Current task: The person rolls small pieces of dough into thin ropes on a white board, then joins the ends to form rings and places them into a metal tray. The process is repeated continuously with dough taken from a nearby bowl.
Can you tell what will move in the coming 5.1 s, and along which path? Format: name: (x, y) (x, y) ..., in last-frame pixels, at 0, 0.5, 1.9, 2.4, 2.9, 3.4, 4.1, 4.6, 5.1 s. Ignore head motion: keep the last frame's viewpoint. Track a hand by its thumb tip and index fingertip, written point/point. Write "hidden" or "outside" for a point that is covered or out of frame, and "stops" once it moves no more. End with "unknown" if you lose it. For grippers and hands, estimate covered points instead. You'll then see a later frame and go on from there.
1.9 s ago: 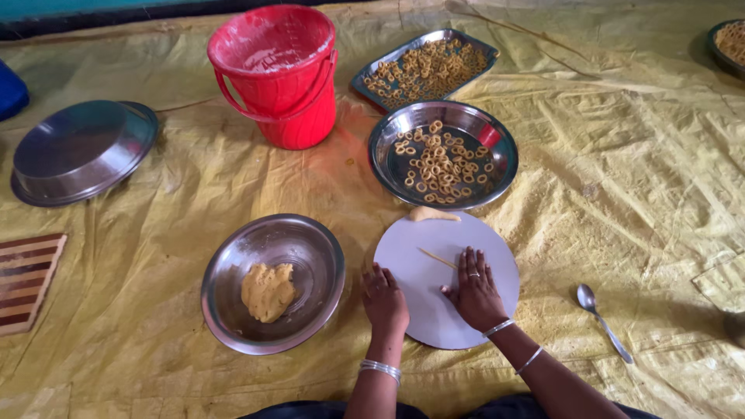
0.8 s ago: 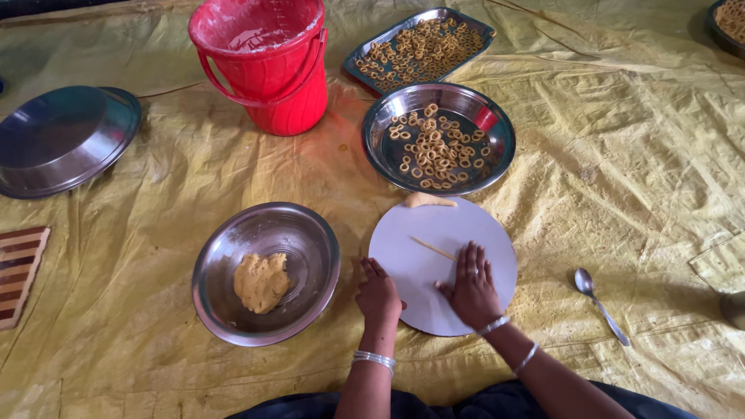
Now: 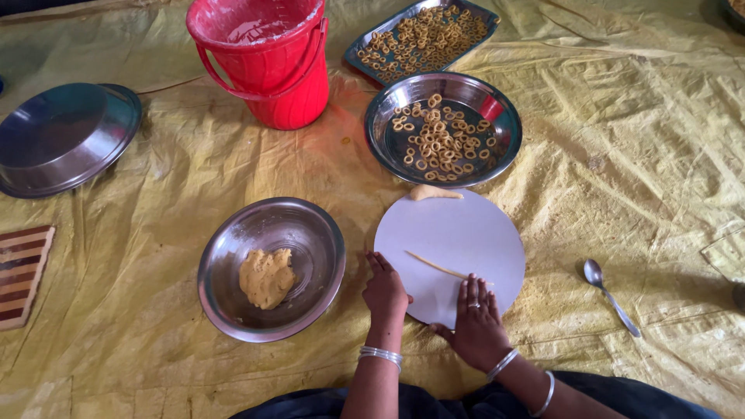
thin dough rope: (445, 269) (449, 263) (444, 242) (442, 239) (433, 269) (433, 266) (422, 271) (441, 261) (442, 256)
left hand: (410, 301)/(373, 252) (403, 301)/(374, 247) (394, 282)/(369, 246) (390, 276)/(366, 245) (391, 281)/(366, 248) (402, 303)/(368, 248) (394, 296)/(363, 246) (387, 279)/(366, 252) (447, 275)/(450, 282)
right hand: (435, 326)/(470, 283) (441, 312)/(474, 271) (442, 259)/(455, 215) (442, 254)/(453, 211) (442, 328)/(457, 277) (445, 322)/(459, 274) (424, 333)/(437, 283) (492, 277)/(500, 263) (469, 278)/(474, 274)

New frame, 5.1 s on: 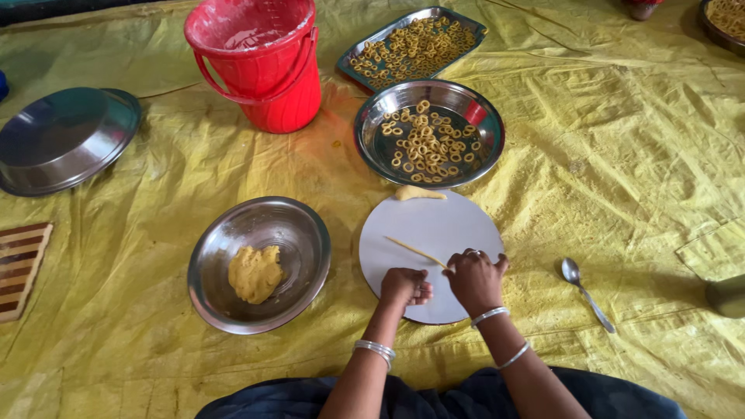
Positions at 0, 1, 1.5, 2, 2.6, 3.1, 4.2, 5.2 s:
left hand: (425, 270)/(428, 277) (413, 262)/(413, 257) (419, 261)/(423, 257) (413, 256)/(415, 260) (416, 264)/(419, 265) (421, 265)/(410, 256) (423, 277)/(417, 263) (414, 276)/(420, 271)
right hand: (445, 272)/(450, 268) (429, 265)/(430, 261) (432, 261)/(430, 257) (428, 263)/(427, 260) (430, 268)/(428, 263) (430, 265)/(428, 258) (445, 259)/(442, 246) (448, 262)/(446, 261)

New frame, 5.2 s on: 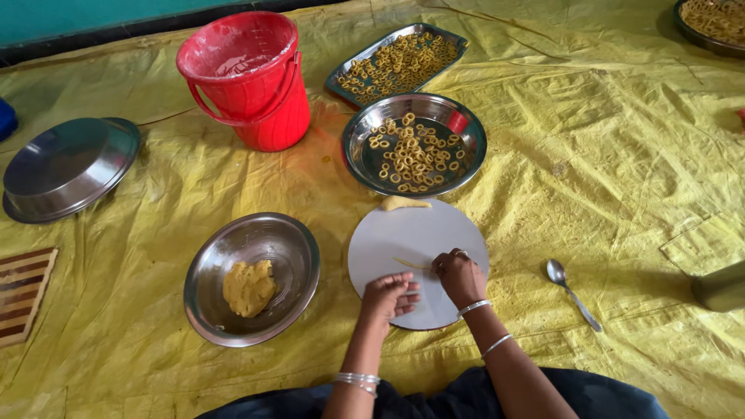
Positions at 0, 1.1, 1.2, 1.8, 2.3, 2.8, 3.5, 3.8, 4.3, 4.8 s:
small dough ring: hidden (419, 269) (419, 270) (417, 277) (418, 289) (410, 283) (404, 205) (401, 171) hidden hidden
left hand: (404, 282)/(410, 277) (413, 259)/(419, 263) (414, 259)/(420, 265) (418, 271)/(418, 281) (420, 275)/(418, 290) (412, 276)/(412, 287) (413, 289)/(402, 295) (404, 171)/(400, 169) (396, 297)/(389, 285) (385, 283)/(374, 253)
right hand: (438, 267)/(436, 266) (425, 264)/(424, 255) (425, 266)/(424, 254) (423, 269)/(417, 257) (420, 277)/(417, 275) (438, 265)/(429, 268) (438, 267)/(430, 267) (434, 267)/(427, 268) (428, 270)/(427, 260) (431, 208)/(432, 194)

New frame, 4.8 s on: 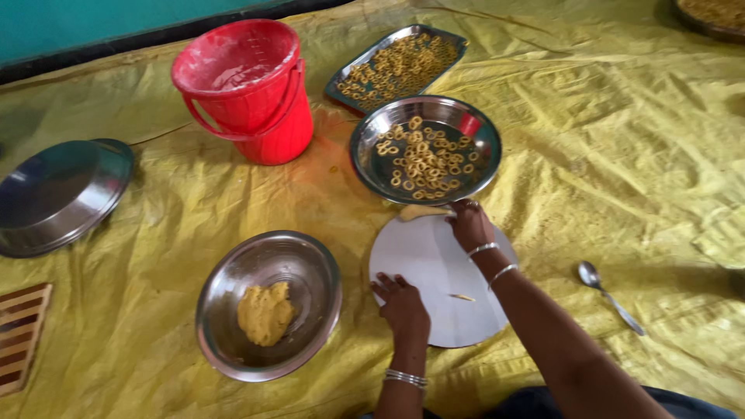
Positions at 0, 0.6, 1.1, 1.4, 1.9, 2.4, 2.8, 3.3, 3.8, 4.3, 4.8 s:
small dough piece: hidden hidden hidden (440, 219) (437, 222) (442, 247) (446, 271) (451, 306) (461, 288) (460, 292) (459, 297)
right hand: (448, 220)/(448, 205) (442, 215)/(441, 213) (449, 222)/(448, 218) (451, 214)/(448, 213) (443, 225)/(442, 220) (463, 222)/(458, 223) (452, 308)/(456, 273) (456, 276)/(461, 245) (457, 289)/(456, 284) (450, 291)/(450, 289) (453, 271)/(445, 252)

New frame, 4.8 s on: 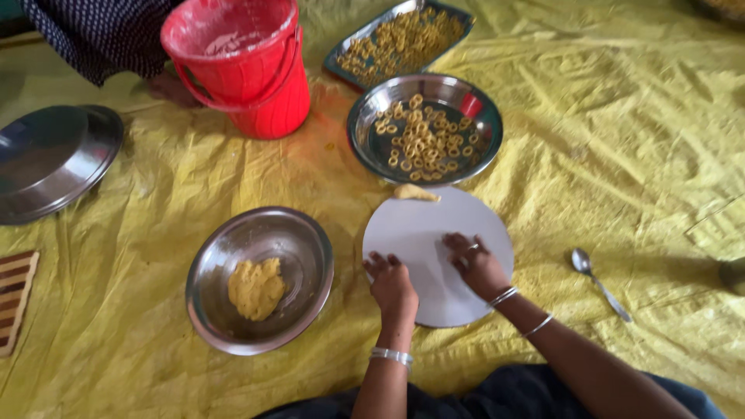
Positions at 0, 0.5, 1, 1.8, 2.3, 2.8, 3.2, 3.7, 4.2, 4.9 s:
left hand: (396, 287)/(385, 256) (386, 275)/(393, 274) (383, 281)/(389, 274) (388, 286)/(387, 270) (390, 288)/(387, 263) (386, 291)/(387, 266) stops
right hand: (452, 259)/(445, 239) (421, 333)/(422, 328) (411, 341)/(414, 334) (423, 287)/(441, 247) (413, 292)/(438, 249) (424, 272)/(443, 233) (407, 305)/(422, 261) (415, 299)/(430, 257) (427, 301)/(432, 252) (431, 321)/(432, 274)

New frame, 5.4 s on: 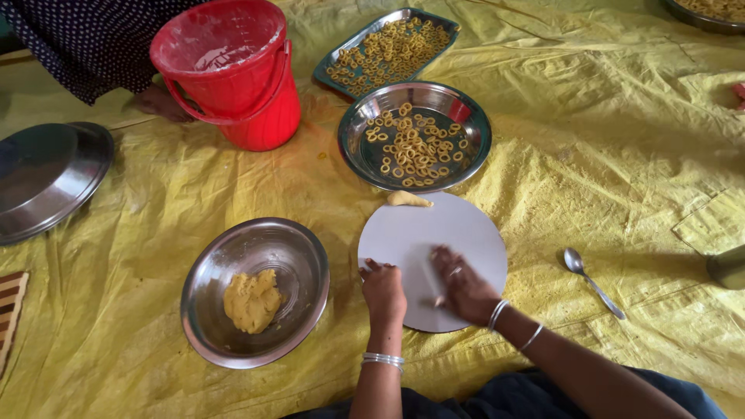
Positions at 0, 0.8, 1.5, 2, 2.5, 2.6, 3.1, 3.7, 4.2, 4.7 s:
right hand: (435, 304)/(438, 256) (414, 304)/(419, 255) (430, 281)/(439, 236) (407, 295)/(412, 252) (415, 289)/(414, 248) (422, 284)/(419, 246) (427, 290)/(419, 252) (440, 263)/(447, 222) (426, 271)/(430, 231) (431, 264)/(437, 225)

